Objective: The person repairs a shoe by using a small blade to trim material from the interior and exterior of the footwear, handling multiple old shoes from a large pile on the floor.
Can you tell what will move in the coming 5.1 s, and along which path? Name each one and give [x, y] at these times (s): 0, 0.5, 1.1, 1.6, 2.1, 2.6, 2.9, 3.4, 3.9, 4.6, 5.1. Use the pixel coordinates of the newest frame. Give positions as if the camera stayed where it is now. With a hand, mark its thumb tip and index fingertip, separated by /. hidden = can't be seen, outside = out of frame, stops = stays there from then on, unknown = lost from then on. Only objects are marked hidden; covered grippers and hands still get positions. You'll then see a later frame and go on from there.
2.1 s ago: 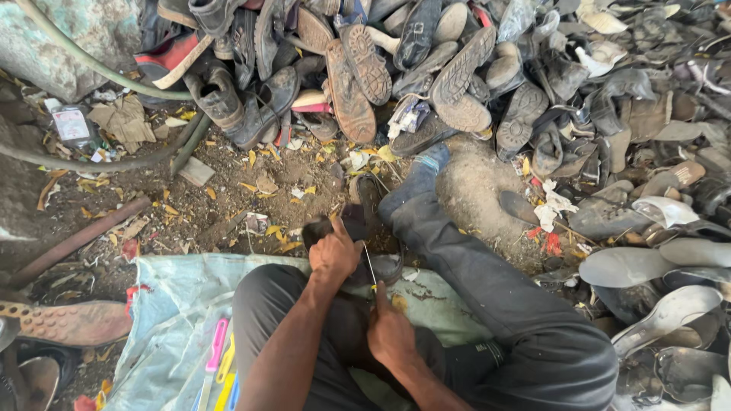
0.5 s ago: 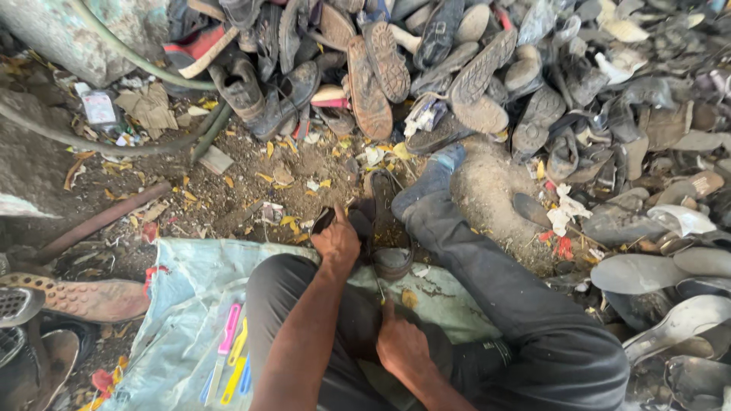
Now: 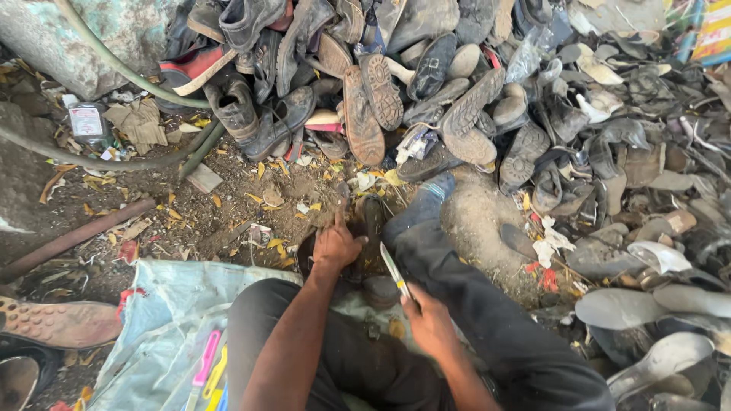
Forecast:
knife with yellow collar: [401, 283] [369, 227] [371, 252] [381, 282] [397, 325] [430, 307] [438, 303] [446, 305] [444, 314] [450, 309] [441, 301]
brown shoe sole: [375, 249] [376, 253] [370, 241] [374, 243] [375, 236] [376, 228] [373, 234] [377, 233] [376, 242] stops
dark leather shoe upper: [323, 251] [320, 258] [316, 257] [323, 260] [316, 224] hidden hidden hidden hidden hidden hidden
small dark insole piece: hidden hidden hidden hidden hidden hidden hidden hidden [372, 299] [386, 281] [308, 240]
left hand: [365, 240]/[337, 209] [355, 229]/[349, 229] [349, 228]/[344, 234] [338, 223]/[335, 227] [391, 224]/[382, 200] [402, 288]/[397, 269] [408, 287]/[400, 279] [396, 288]/[387, 281] [380, 312]/[381, 305] [385, 292]/[385, 286] [297, 240]/[297, 239]
right hand: [404, 298]/[407, 284] [380, 238]/[374, 226] [379, 260]/[377, 251] [389, 292]/[389, 293] [406, 344]/[403, 324] [435, 326]/[441, 312] [439, 322]/[444, 305] [448, 325]/[452, 307] [447, 332]/[452, 313] [449, 324]/[454, 306] [441, 320]/[448, 303]

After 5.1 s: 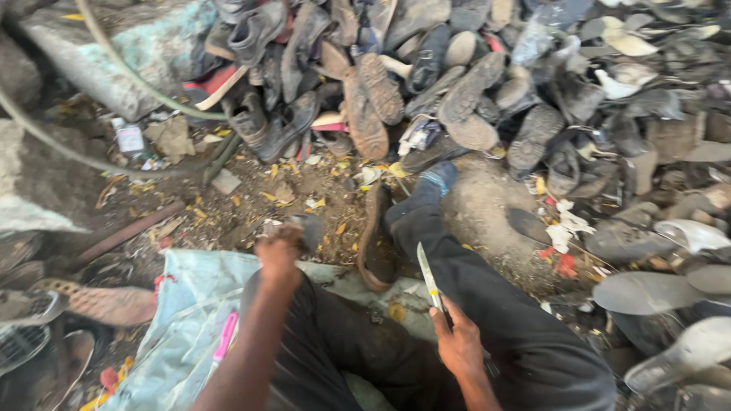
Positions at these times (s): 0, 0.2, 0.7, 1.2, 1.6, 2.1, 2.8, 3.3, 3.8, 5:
knife with yellow collar: [434, 291] [427, 291] [408, 292] [414, 310] [398, 293] [395, 298] [407, 287] [396, 287] [402, 290] [388, 266]
brown shoe sole: [377, 237] [377, 237] [377, 237] [366, 235] [369, 239] [369, 238] [370, 242] [367, 236] [367, 238] [362, 247]
small dark insole piece: [303, 232] [197, 272] hidden hidden hidden hidden hidden hidden hidden hidden
left hand: [291, 232]/[293, 232] [195, 279]/[191, 275] outside [373, 266]/[367, 242] [360, 280]/[351, 252] [357, 281]/[352, 250] [356, 276]/[361, 273] [362, 281]/[355, 255] [364, 284]/[359, 258] [319, 214]/[316, 219]
right hand: [433, 309]/[442, 294] [425, 310]/[435, 297] [410, 311]/[418, 295] [417, 324]/[419, 302] [412, 307]/[403, 291] [410, 314]/[400, 294] [409, 307]/[412, 284] [412, 304]/[401, 286] [411, 306]/[407, 286] [376, 286]/[392, 280]

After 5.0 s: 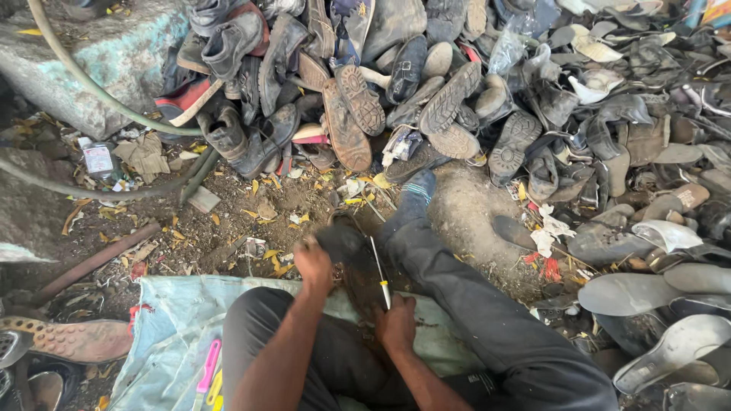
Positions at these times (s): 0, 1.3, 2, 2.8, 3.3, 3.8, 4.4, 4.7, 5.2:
knife with yellow collar: [384, 283] [456, 258] [387, 304] [384, 299] [397, 281] [393, 282] [396, 280] [398, 293] [391, 282]
brown shoe sole: [356, 263] [236, 257] hidden hidden hidden hidden hidden hidden hidden
dusty black shoe with strap: [268, 139] [268, 139] [253, 115] [294, 183] [357, 234] [366, 239] [370, 250] [371, 256] [362, 257]
left hand: [310, 233]/[307, 238] [199, 293]/[200, 283] [261, 153]/[239, 141] [286, 187]/[280, 183] [352, 253]/[329, 243] [348, 263]/[340, 244] [366, 259]/[359, 253] [364, 261]/[356, 255] [356, 272]/[348, 273]
right hand: [373, 304]/[389, 296] [439, 273]/[438, 277] [383, 308]/[390, 302] [385, 304]/[391, 304] [395, 298]/[404, 304] [395, 300]/[399, 289] [397, 295]/[402, 282] [398, 306]/[403, 292] [415, 302]/[427, 289]

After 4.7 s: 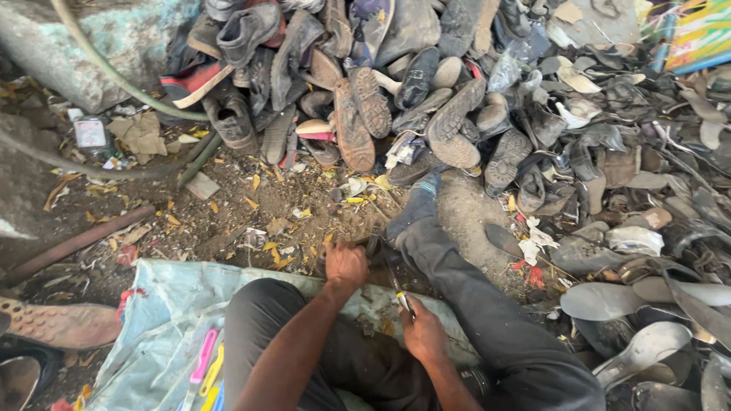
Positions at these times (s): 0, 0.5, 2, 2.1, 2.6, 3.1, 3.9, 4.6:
knife with yellow collar: [401, 296] [393, 285] [374, 294] [366, 289] [362, 303] [361, 293] [357, 289] [350, 296]
dusty black shoe with strap: [375, 258] [356, 259] [351, 264] [349, 264] stops
left hand: [367, 263]/[359, 256] [353, 273]/[344, 274] [340, 277]/[338, 271] [342, 278]/[340, 273] [337, 273]/[337, 272] [340, 271]/[338, 266] [341, 274]/[338, 267] [342, 269]/[337, 262]
right hand: [400, 309]/[404, 295] [415, 306]/[426, 295] [377, 312]/[378, 293] [370, 309]/[372, 289] [364, 325]/[370, 299] [365, 313]/[367, 293] [358, 305]/[362, 287] [353, 306]/[346, 305]

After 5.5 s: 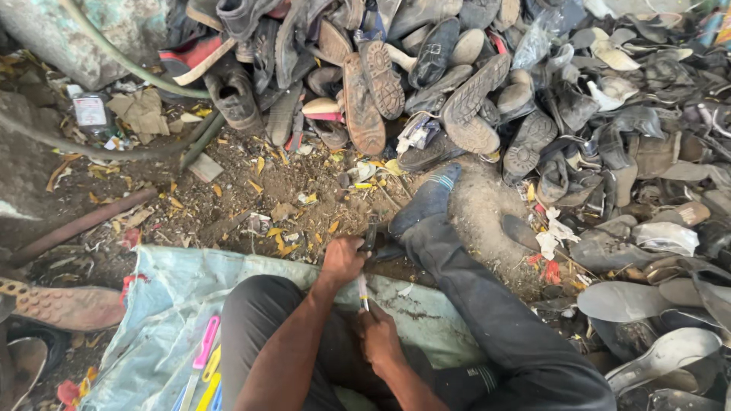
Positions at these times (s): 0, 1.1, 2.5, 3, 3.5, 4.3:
knife with yellow collar: [363, 297] [347, 294] [374, 328] [411, 323] [403, 320] [401, 308]
dusty black shoe with strap: [372, 248] [368, 249] [412, 262] [415, 264] [408, 264] [409, 261]
left hand: [367, 254]/[360, 250] [370, 248]/[369, 243] [421, 264]/[413, 263] [420, 265]/[420, 266] [417, 264]/[413, 266] [401, 250]/[400, 248]
right hand: [362, 306]/[356, 311] [342, 305]/[340, 298] [376, 357]/[379, 339] [408, 340]/[409, 328] [397, 338]/[403, 322] [389, 322]/[386, 319]

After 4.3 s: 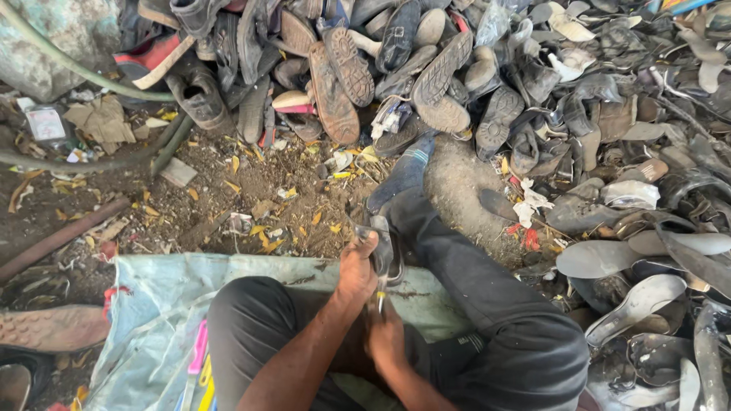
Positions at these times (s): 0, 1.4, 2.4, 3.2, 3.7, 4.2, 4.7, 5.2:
knife with yellow collar: [380, 296] [398, 280] [388, 290] [389, 289] [378, 292] [375, 288] [379, 272] [378, 271]
dusty black shoe with strap: [383, 249] [336, 244] [331, 251] [330, 253] [329, 252] [328, 255] [336, 249] [336, 247]
left hand: [374, 238]/[372, 236] [384, 252]/[382, 246] [378, 244]/[376, 235] [378, 246]/[376, 238] [375, 242]/[373, 231] [373, 239]/[370, 229] [360, 250]/[352, 243] [365, 245]/[357, 247]
right hand: [370, 311]/[367, 308] [395, 289]/[394, 285] [387, 304]/[389, 293] [387, 296]/[387, 287] [378, 306]/[378, 297] [372, 300]/[374, 295] [376, 282]/[378, 272] [376, 282]/[376, 273]

